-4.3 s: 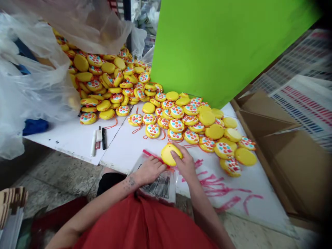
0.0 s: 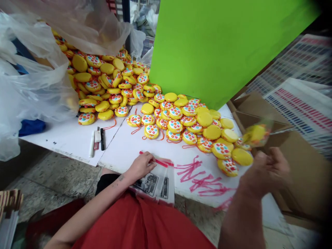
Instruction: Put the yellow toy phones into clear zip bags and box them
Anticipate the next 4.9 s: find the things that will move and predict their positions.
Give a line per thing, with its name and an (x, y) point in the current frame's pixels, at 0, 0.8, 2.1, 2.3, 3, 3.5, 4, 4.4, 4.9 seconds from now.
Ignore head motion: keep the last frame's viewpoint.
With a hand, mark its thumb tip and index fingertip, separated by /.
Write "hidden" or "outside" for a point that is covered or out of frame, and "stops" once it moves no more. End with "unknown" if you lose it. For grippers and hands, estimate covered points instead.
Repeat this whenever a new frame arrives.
yellow toy phone: (221, 150) (210, 146) (158, 165) (157, 163) (153, 177) (157, 174) (158, 176) (157, 173) (158, 172)
pink peel-off strip: hidden hidden hidden hidden hidden (158, 157) (172, 156) (180, 155) (200, 150)
left hand: (155, 165)/(155, 164) (159, 166)/(156, 164) (161, 167)/(159, 164) (161, 165)/(157, 163) (160, 163)/(157, 162) (152, 156)/(151, 159) (157, 159)/(159, 161) (150, 156)/(153, 156) (153, 159)/(151, 161)
right hand: (256, 154)/(270, 146) (207, 148)/(214, 141) (161, 155)/(157, 153) (168, 154)/(164, 152) (168, 156)/(168, 147) (172, 153)/(172, 145) (158, 156)/(153, 146) (191, 154)/(188, 150) (201, 155)/(198, 147)

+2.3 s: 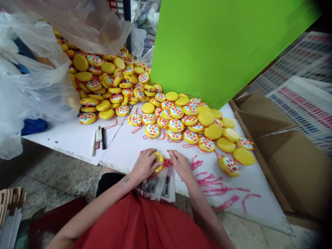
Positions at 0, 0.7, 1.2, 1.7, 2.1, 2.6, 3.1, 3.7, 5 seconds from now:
yellow toy phone: (157, 163) (154, 176) (157, 173) (158, 175) (158, 172) (158, 172) (157, 171) (159, 167) (164, 170)
clear zip bag: (155, 179) (154, 178) (155, 175) (156, 178) (154, 175) (155, 174) (155, 172) (157, 169) (161, 171)
pink peel-off strip: hidden hidden (159, 156) (172, 155) (181, 155) (200, 149) (186, 151) hidden hidden
left hand: (162, 164)/(158, 163) (161, 162)/(158, 161) (152, 156)/(151, 158) (157, 159)/(159, 160) (150, 155)/(154, 156) (154, 158)/(151, 160) (150, 155)/(148, 157) (150, 154)/(148, 154) (152, 154)/(145, 160)
right hand: (169, 153)/(165, 152) (169, 155)/(168, 146) (173, 153)/(172, 144) (159, 155)/(154, 145) (192, 153)/(189, 149) (202, 154)/(199, 146) (194, 153)/(190, 146) (175, 159)/(173, 157) (179, 156)/(173, 156)

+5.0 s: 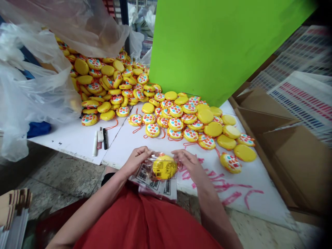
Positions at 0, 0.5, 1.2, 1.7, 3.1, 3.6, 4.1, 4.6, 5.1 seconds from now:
yellow toy phone: (164, 167) (306, 144) hidden hidden hidden hidden hidden hidden hidden
yellow toy phone: (231, 163) (231, 163) (229, 158) hidden (166, 159) (163, 150) (160, 153) (158, 159) (161, 159)
clear zip bag: (161, 168) (306, 144) hidden hidden hidden hidden hidden hidden hidden
left hand: (152, 151)/(145, 158) (154, 168)/(156, 161) (156, 163)/(154, 158) (160, 165)/(159, 164) (158, 162)/(157, 162) (157, 163)/(159, 163) (159, 164)/(156, 162) (157, 160)/(156, 160) (161, 163)/(159, 162)
right hand: (179, 153)/(173, 154) (275, 162)/(276, 155) (224, 156)/(235, 153) unknown

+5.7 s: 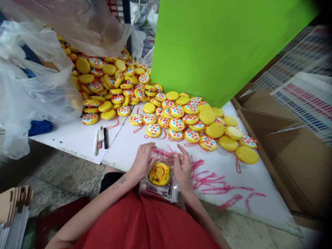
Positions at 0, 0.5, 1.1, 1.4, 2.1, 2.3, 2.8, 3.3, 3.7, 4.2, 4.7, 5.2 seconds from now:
yellow toy phone: (159, 174) (161, 172) (163, 174) (162, 172) (161, 174) (161, 172) (163, 171) (249, 136) hidden hidden hidden hidden
yellow toy phone: (209, 143) (209, 143) (209, 143) (209, 143) (209, 143) (209, 143) (209, 143) (209, 143) (206, 142) (215, 147) (173, 146) (164, 145)
clear zip bag: (159, 174) (160, 172) (161, 176) (158, 174) (158, 177) (159, 175) (160, 173) (251, 136) hidden hidden hidden hidden
pink peel-off strip: (163, 156) (163, 154) (171, 154) hidden hidden hidden hidden hidden hidden hidden hidden hidden
left hand: (160, 157)/(157, 150) (159, 156)/(161, 156) (162, 159)/(166, 159) (156, 155)/(157, 157) (154, 157)/(156, 156) (153, 155)/(156, 153) (151, 155)/(150, 159) (158, 162)/(156, 162) (160, 169)/(159, 160) (161, 164)/(161, 163) (161, 164)/(161, 162) (163, 167)/(162, 167)
right hand: (176, 154)/(178, 145) (169, 154)/(168, 144) (180, 153)/(177, 148) unknown

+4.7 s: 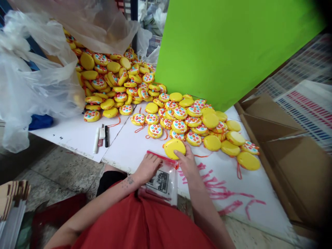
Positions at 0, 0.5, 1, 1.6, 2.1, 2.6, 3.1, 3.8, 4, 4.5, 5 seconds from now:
yellow toy phone: (175, 149) (166, 147) (164, 164) (161, 176) (163, 174) (164, 175) (162, 174) (162, 171) (162, 170) (287, 138) hidden
clear zip bag: (159, 178) (160, 179) (160, 180) (160, 177) (161, 175) (161, 176) (160, 175) (161, 172) (161, 171) (286, 138) hidden
pink peel-off strip: hidden hidden hidden (164, 157) (163, 154) (174, 154) hidden hidden hidden hidden hidden
left hand: (162, 166)/(161, 163) (163, 169)/(163, 169) (164, 164)/(162, 163) (162, 160)/(160, 154) (158, 156)/(160, 156) (158, 159)/(162, 159) (156, 156)/(154, 159) (151, 158)/(154, 159) (150, 157)/(151, 162) (158, 162)/(158, 159) (160, 163)/(159, 162)
right hand: (175, 151)/(181, 139) (168, 148)/(173, 139) (175, 154)/(172, 151) (176, 156)/(177, 148) (170, 156)/(169, 147) (184, 153)/(182, 148) (212, 160)/(212, 152) (179, 161)/(177, 160) (178, 159)/(174, 160) (249, 146)/(264, 143) (207, 144)/(215, 142)

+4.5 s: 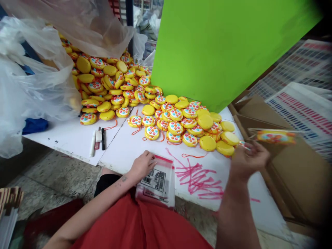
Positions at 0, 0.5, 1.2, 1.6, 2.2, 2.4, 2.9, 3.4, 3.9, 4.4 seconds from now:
yellow toy phone: (207, 143) (207, 145) (171, 150) (157, 163) (157, 175) (156, 178) (156, 178) (154, 183) (155, 179) (159, 179)
left hand: (155, 163)/(155, 160) (157, 165)/(156, 164) (156, 165)/(160, 156) (157, 165)/(157, 164) (157, 164)/(158, 165) (157, 166)/(157, 166) (157, 167)/(156, 167) (157, 167)/(156, 168) (153, 159)/(152, 159) (159, 160)/(162, 160)
right hand: (241, 146)/(255, 142) (203, 145)/(211, 143) (174, 153)/(177, 142) (162, 156)/(159, 153) (170, 159)/(167, 151) (168, 159)/(169, 152) (171, 170)/(169, 163) (168, 161)/(168, 150) (177, 158)/(177, 149) (161, 158)/(158, 146)

